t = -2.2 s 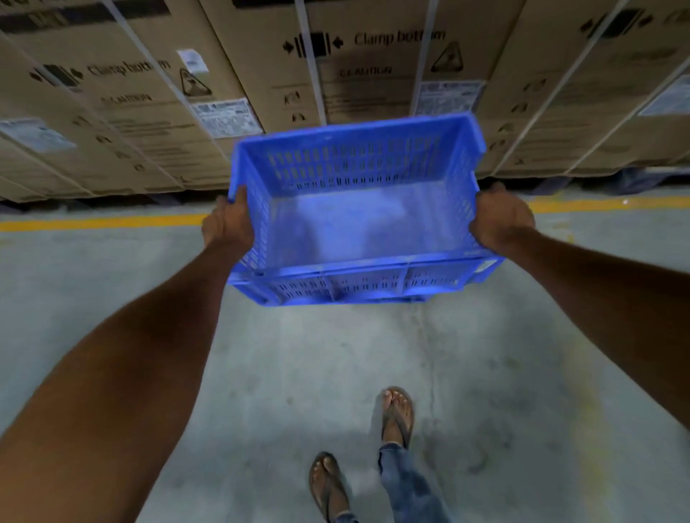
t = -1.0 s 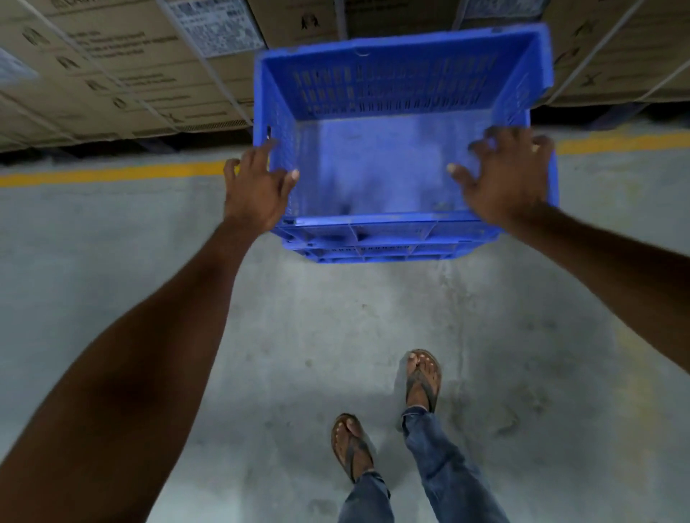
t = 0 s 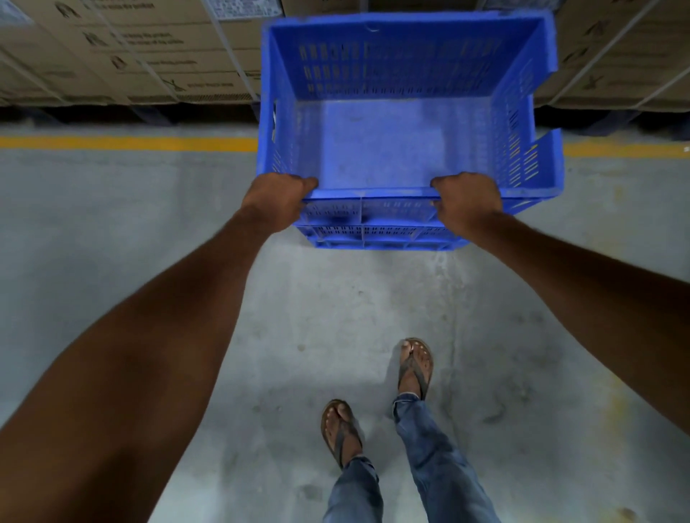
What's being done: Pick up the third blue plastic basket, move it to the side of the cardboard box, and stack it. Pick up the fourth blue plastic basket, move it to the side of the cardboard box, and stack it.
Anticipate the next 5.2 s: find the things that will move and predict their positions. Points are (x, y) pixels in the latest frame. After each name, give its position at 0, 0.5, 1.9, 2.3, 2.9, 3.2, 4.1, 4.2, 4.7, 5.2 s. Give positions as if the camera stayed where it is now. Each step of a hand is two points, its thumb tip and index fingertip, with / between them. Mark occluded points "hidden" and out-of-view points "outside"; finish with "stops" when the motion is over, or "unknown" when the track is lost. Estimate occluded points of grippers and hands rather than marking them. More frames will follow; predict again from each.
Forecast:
blue plastic basket with solid base and notched side: (405, 124) (408, 126) (403, 146) stops
left hand: (300, 207)/(305, 189) (308, 205)/(304, 191) outside unknown
right hand: (440, 202)/(442, 195) (438, 205)/(434, 189) outside unknown

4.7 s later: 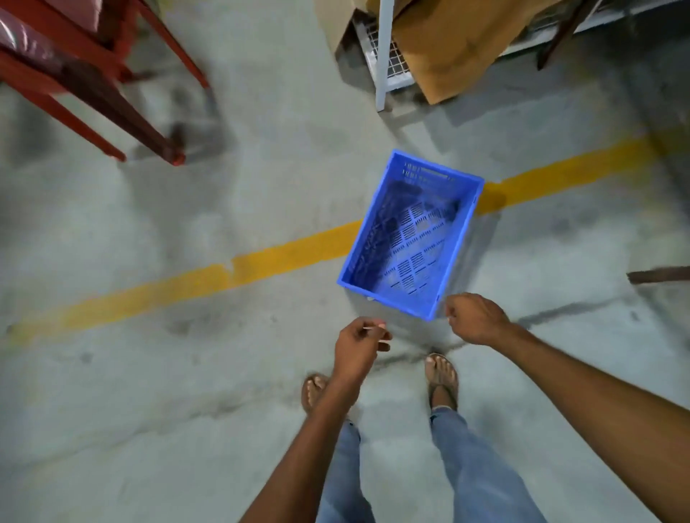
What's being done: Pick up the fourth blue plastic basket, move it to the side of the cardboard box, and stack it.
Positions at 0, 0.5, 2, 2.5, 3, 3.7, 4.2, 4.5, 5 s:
blue plastic basket with lattice base: (412, 234) (417, 225) (384, 304) (324, 351) (204, 443) outside outside outside outside
left hand: (381, 328)/(385, 329) (396, 310)/(383, 308) (288, 352)/(269, 360) outside outside outside outside outside outside
right hand: (457, 318)/(449, 314) (424, 303)/(437, 295) (468, 281)/(475, 277) (393, 288)/(402, 312) (117, 480)/(189, 442) outside outside outside outside

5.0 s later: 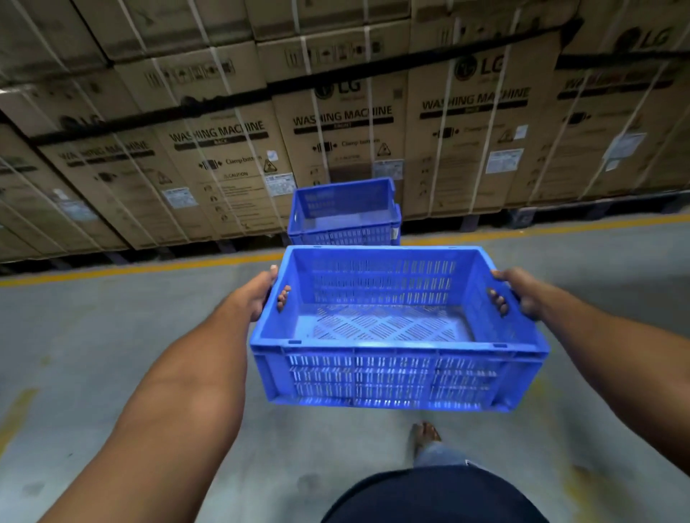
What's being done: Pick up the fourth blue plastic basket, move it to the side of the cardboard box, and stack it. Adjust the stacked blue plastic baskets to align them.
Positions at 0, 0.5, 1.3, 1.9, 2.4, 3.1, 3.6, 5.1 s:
blue plastic basket with lattice base: (394, 324) (366, 217) (342, 170) (342, 173) (338, 165) (335, 171) (336, 172) (331, 190)
left hand: (275, 265)/(287, 287) (280, 192)/(283, 202) (285, 170)/(279, 163) (287, 175)/(283, 168) (317, 192)/(308, 195) (311, 198)/(304, 197) (309, 198)/(303, 198) (295, 221)/(296, 207)
right hand: (491, 277)/(492, 293) (435, 182)/(433, 195) (393, 156)/(399, 154) (392, 156)/(401, 153) (350, 196)/(354, 190) (365, 193)/(359, 188) (370, 192)/(360, 186) (340, 219)/(338, 206)

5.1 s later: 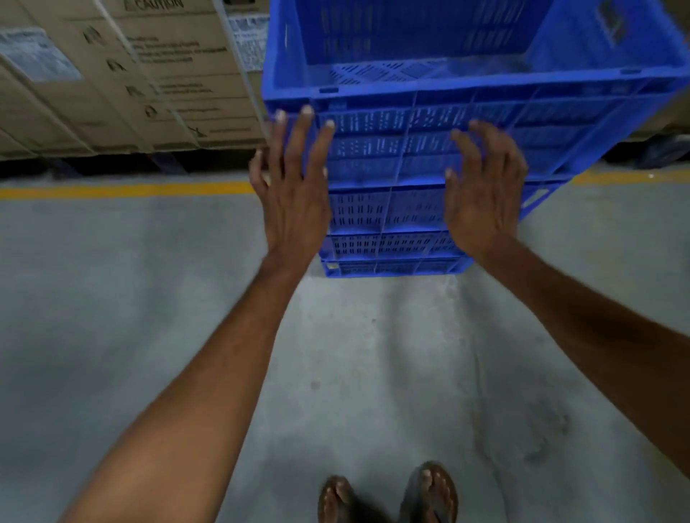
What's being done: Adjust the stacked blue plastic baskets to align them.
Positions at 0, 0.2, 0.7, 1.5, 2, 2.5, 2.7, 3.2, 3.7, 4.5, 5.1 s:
blue plastic basket with solid base and notched side: (415, 207) (415, 207) (415, 207) (415, 207) (415, 207) (415, 207) (415, 207) (415, 207) (415, 207) (421, 184) (419, 192)
blue plastic basket with lattice base: (453, 81) (443, 90) (441, 69) (453, 69) (459, 68) (443, 78) (443, 72) (432, 71) (442, 70) (436, 113) (436, 113)
left hand: (325, 172)/(333, 133) (347, 194)/(354, 176) (355, 180)/(341, 181) (324, 196)/(316, 186) (322, 194)/(315, 190) (333, 210)/(326, 197) (390, 195)/(393, 185) (414, 186)/(400, 190) (404, 191)/(405, 178) (362, 233)/(360, 232) (341, 247)/(335, 244)
right hand: (450, 175)/(457, 136) (437, 200)/(435, 177) (429, 175)/(433, 181) (411, 187)/(413, 177) (413, 179)/(411, 189) (489, 204)/(488, 186) (507, 186)/(504, 178) (504, 173)/(507, 183) (512, 178)/(514, 185) (452, 227)/(459, 234) (394, 256)/(402, 257)

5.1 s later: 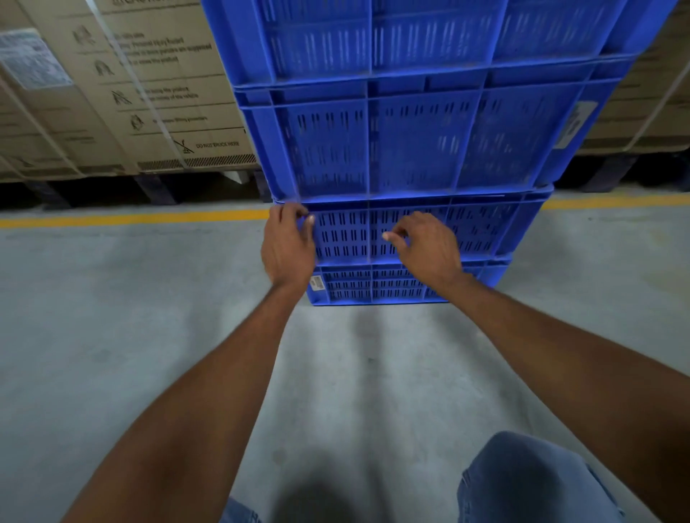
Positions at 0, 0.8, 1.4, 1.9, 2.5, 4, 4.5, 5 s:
blue plastic basket with lattice base: (431, 35) (431, 35) outside outside outside outside outside outside
left hand: (312, 217)/(304, 214) (279, 196)/(272, 191) (277, 67)/(264, 69) (274, 80)/(264, 90) (249, 93)/(245, 84) outside outside outside
right hand: (388, 234)/(400, 239) (393, 201)/(385, 201) (402, 55)/(400, 45) (393, 65)/(397, 68) (337, 86)/(336, 77) outside outside (310, 10)/outside

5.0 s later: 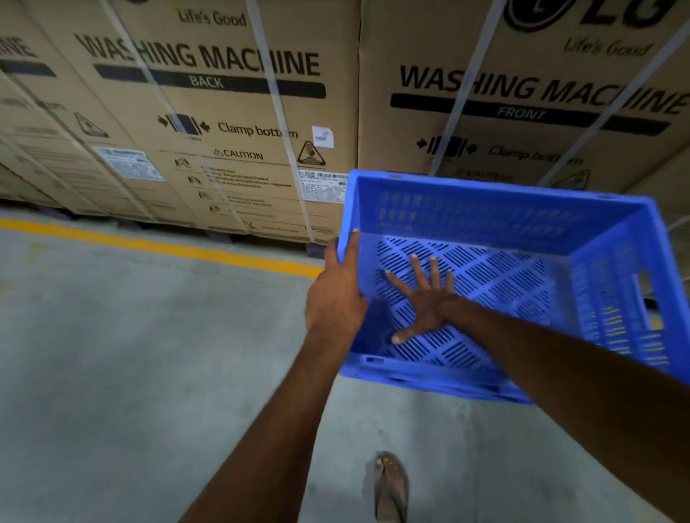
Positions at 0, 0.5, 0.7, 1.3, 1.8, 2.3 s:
blue plastic basket with lattice base: (501, 286) (506, 278) (509, 285) (508, 307) (506, 321) (538, 372)
left hand: (356, 293)/(355, 232) (346, 290)/(358, 266) (374, 292)/(365, 262) (394, 367)/(365, 336) (394, 362)/(363, 355) (368, 436)/(366, 399)
right hand: (391, 343)/(390, 269) (391, 329)/(394, 268) (393, 300)/(400, 292) (459, 372)/(477, 366) (459, 376)/(481, 348) (542, 456)/(552, 411)

